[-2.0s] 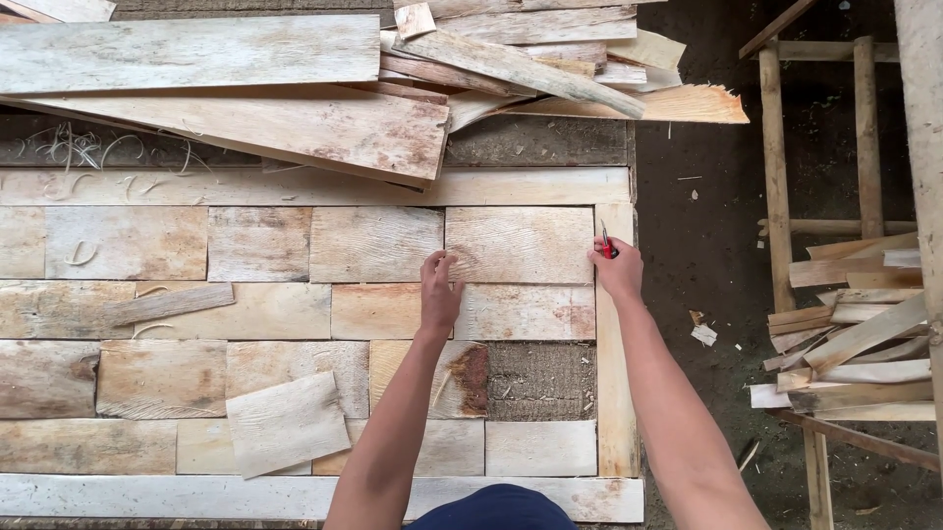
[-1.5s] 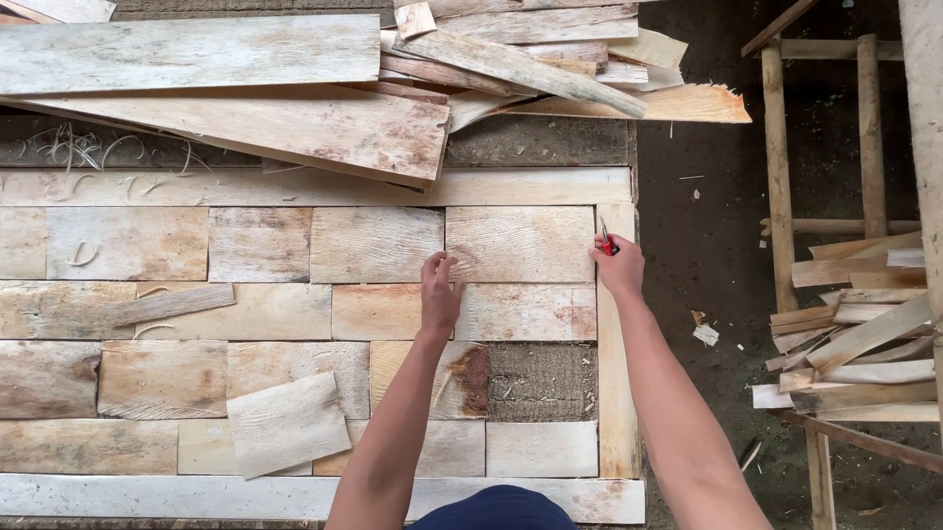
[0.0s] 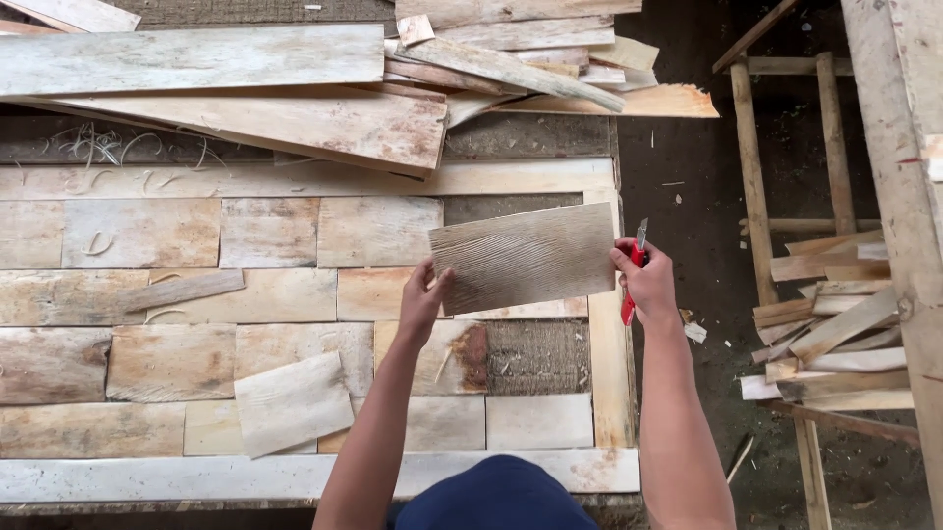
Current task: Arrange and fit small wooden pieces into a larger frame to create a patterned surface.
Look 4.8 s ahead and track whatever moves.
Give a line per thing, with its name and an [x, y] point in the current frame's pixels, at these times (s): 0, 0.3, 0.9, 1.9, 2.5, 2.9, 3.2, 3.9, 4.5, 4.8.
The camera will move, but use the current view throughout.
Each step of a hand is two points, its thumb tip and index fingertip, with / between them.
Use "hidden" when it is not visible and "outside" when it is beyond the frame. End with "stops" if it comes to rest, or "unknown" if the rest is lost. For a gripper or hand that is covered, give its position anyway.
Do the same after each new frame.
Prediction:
red utility knife: [635, 262] [596, 336] [588, 354] [596, 240] [599, 237] [599, 233] [598, 233] [594, 233] [603, 236] [593, 235]
large pale ripple-grained veneer piece: [523, 259] [489, 319] [490, 335] [514, 230] stops
left hand: [446, 273]/[436, 256] [423, 342]/[418, 324] [449, 372]/[411, 319] [474, 271]/[444, 229] [474, 268]/[446, 226] [473, 267]/[448, 226] [473, 266]/[449, 226] [474, 262]/[450, 230] [475, 259]/[449, 227] [471, 259]/[466, 227]
right hand: [611, 253]/[615, 245] [569, 324]/[576, 323] [555, 358]/[567, 345] [578, 246]/[583, 239] stops

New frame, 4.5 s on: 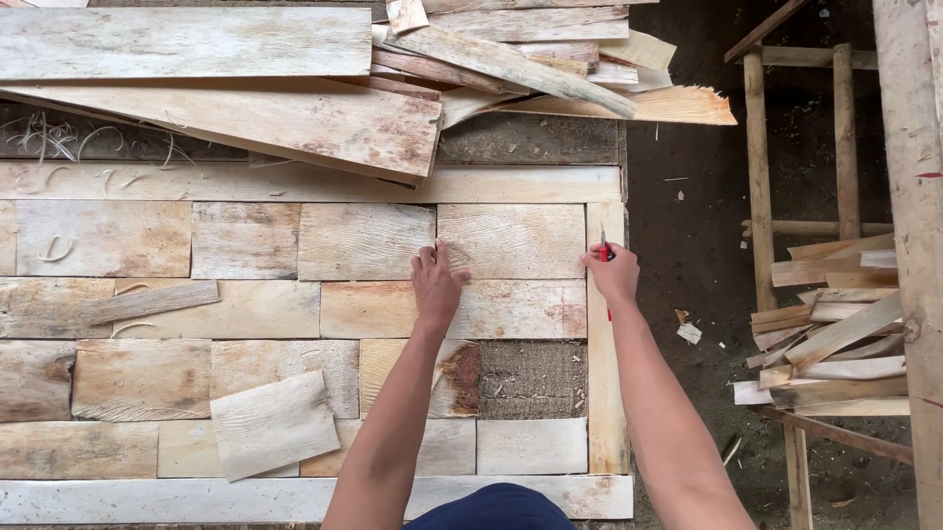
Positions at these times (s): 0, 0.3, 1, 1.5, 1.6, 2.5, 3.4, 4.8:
red utility knife: [606, 256] [595, 255] [577, 260] [584, 263] [593, 270] [598, 276] stops
left hand: [469, 276]/[441, 242] [464, 276]/[459, 243] [467, 273]/[464, 244] [469, 274]/[466, 244] [469, 274]/[466, 244] [475, 277]/[463, 248] [478, 278]/[462, 249] [367, 271]/[302, 256]
right hand: [583, 260]/[589, 251] [577, 263]/[584, 251] [554, 266]/[583, 234] [552, 264]/[588, 236] [563, 268]/[599, 244] [577, 277]/[585, 266] [578, 275]/[585, 266] [572, 280]/[591, 266]

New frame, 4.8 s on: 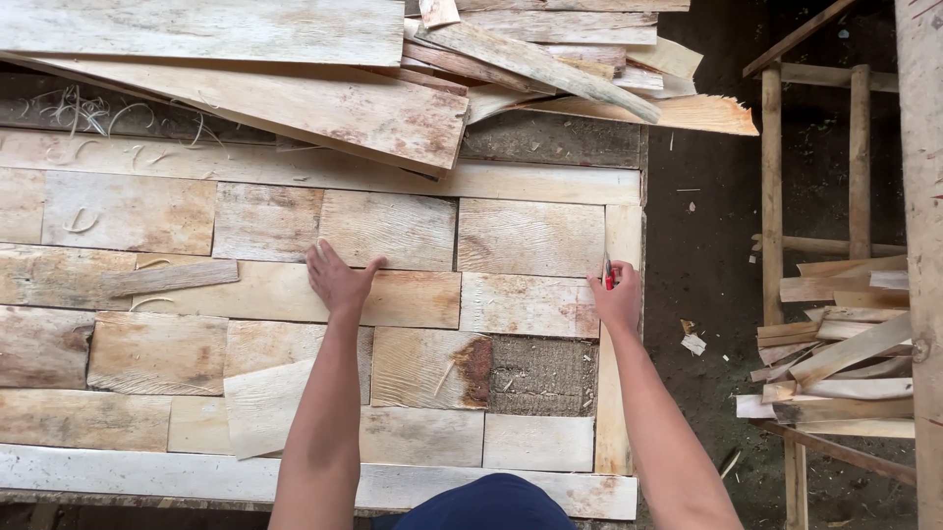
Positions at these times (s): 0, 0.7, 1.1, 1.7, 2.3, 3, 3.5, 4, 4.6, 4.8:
red utility knife: [609, 281] [607, 280] [563, 272] [479, 264] [477, 272] [475, 289] [452, 354] [405, 406] [386, 435] [431, 441]
small whitish veneer piece: [268, 409] [268, 409] [268, 409] [268, 409] [268, 409] [268, 409] [268, 409] [266, 411] [290, 421] [345, 420]
left hand: [385, 260]/[323, 241] [386, 259]/[328, 245] [356, 272]/[327, 256] [349, 269]/[337, 250] [348, 266]/[339, 254] [352, 274]/[348, 263] [365, 297]/[369, 290] [257, 397]/[226, 385] [268, 417]/[243, 400] [315, 412]/[297, 393]
right hand: [587, 280]/[607, 268] [586, 280]/[606, 268] [540, 268]/[546, 268] [462, 266]/[467, 262] [457, 267]/[459, 261] [455, 283]/[457, 276] [429, 344]/[431, 337] [380, 406]/[381, 400] [359, 431]/[364, 425] [403, 429]/[415, 428]

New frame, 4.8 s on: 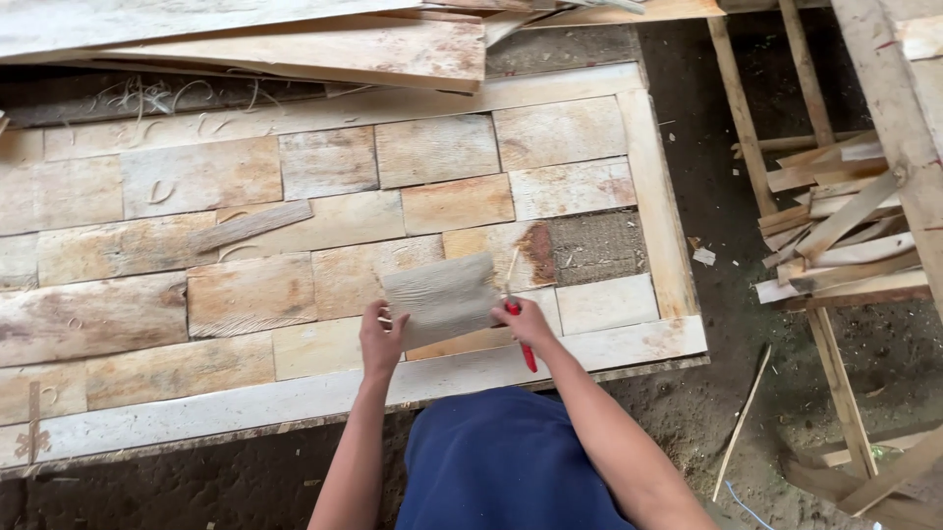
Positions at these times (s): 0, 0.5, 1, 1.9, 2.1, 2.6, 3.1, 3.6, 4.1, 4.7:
red utility knife: [516, 317] [650, 308] [670, 273] [535, 266] [526, 263] [486, 275] [560, 270] [575, 262] [592, 208] [651, 270]
yellowish veneer piece with dark brown end: [500, 252] [500, 252] [500, 252] [500, 252] [500, 252] [500, 252] [497, 265] [504, 255] [533, 212] [559, 235]
small whitish veneer piece: [442, 300] [595, 265] [609, 245] [368, 275] stops
thin wood sliver: [511, 265] [511, 265] [511, 265] [514, 266] [501, 266] [467, 266] [360, 286] stops
left hand: [406, 315]/[386, 304] [517, 279]/[514, 270] [559, 266]/[547, 262] [410, 315]/[390, 301] [450, 307]/[443, 290] [442, 306]/[447, 298] [446, 305]/[450, 286] [442, 289]/[449, 276] [516, 221]/[515, 207] [521, 259]/[510, 264]
right hand: [489, 310]/[498, 312] [631, 288]/[638, 288] [647, 264]/[652, 263] [525, 270]/[529, 278] [510, 271]/[518, 278] [463, 278]/[468, 276] [537, 267]/[551, 260] [556, 252]/[562, 249] [564, 209]/[562, 202] [621, 262]/[619, 254]

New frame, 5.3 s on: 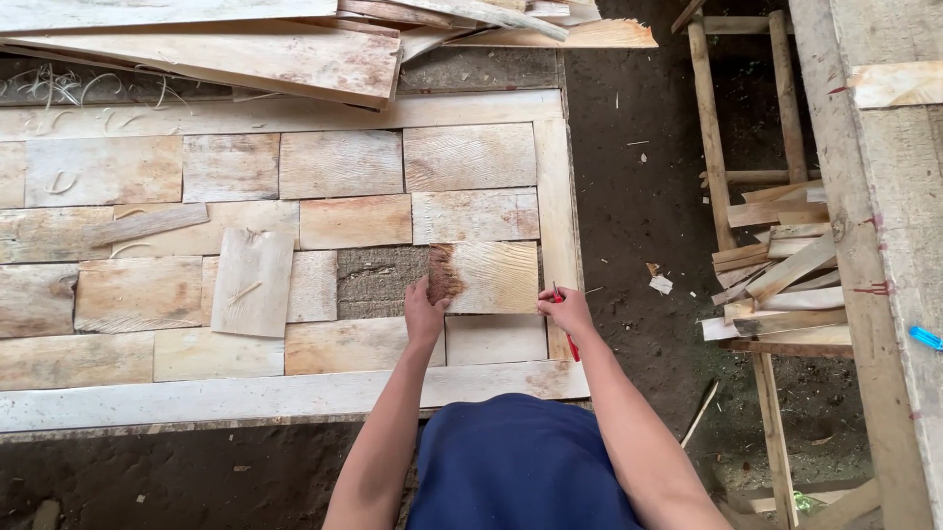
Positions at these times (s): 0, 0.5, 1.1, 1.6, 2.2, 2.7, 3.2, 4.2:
red utility knife: [561, 308] [563, 295] [562, 292] [561, 292] [560, 293] [532, 307] [469, 320] [421, 327]
left hand: [449, 302]/[427, 278] [455, 305]/[434, 281] [431, 300]/[434, 280] [426, 304]/[435, 280] [431, 310]/[432, 294] [399, 326]/[400, 318] [265, 329]/[248, 323] [240, 295]/[239, 294]
right hand: [538, 305]/[538, 295] [546, 300]/[542, 293] [547, 300]/[542, 294] [547, 300]/[542, 294] [547, 301]/[542, 294] [512, 305]/[513, 302] [449, 314]/[450, 313] [398, 321]/[401, 319]

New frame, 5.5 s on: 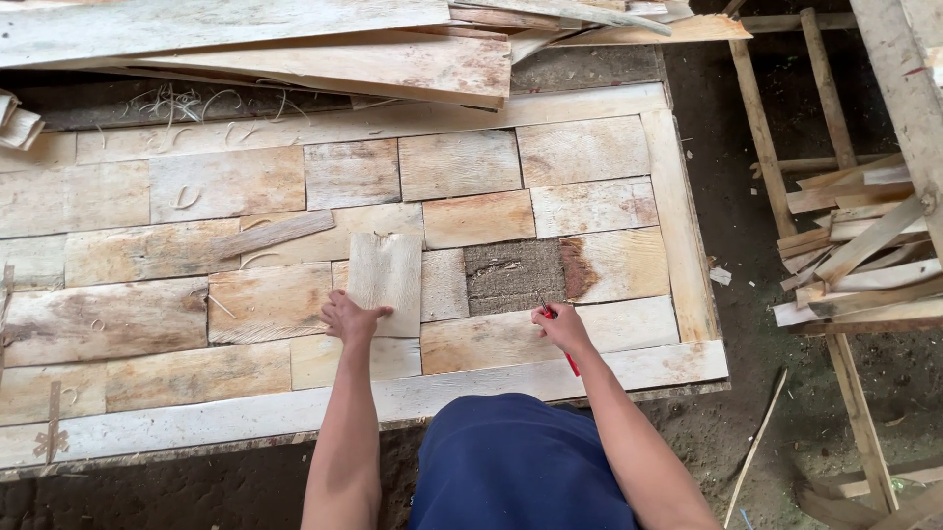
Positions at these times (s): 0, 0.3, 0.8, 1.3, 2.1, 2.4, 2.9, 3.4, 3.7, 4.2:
red utility knife: [556, 322] [564, 323] [559, 304] [591, 296] [589, 285] [587, 284] stops
small whitish veneer piece: [385, 284] [385, 280] [481, 308] [527, 279] [519, 277] stops
left hand: [389, 311]/[345, 297] [370, 293]/[355, 287] [457, 300]/[456, 278] [467, 295]/[463, 286] [465, 295]/[466, 288] [463, 297]/[464, 288] [475, 313]/[466, 290] [473, 313]/[469, 286] [472, 312]/[469, 287] [482, 318]/[469, 287]
right hand: [533, 318]/[532, 318] [543, 311]/[540, 313] [533, 296]/[537, 291] [569, 283]/[580, 280] [570, 284]/[573, 279] [569, 287]/[569, 283] stops

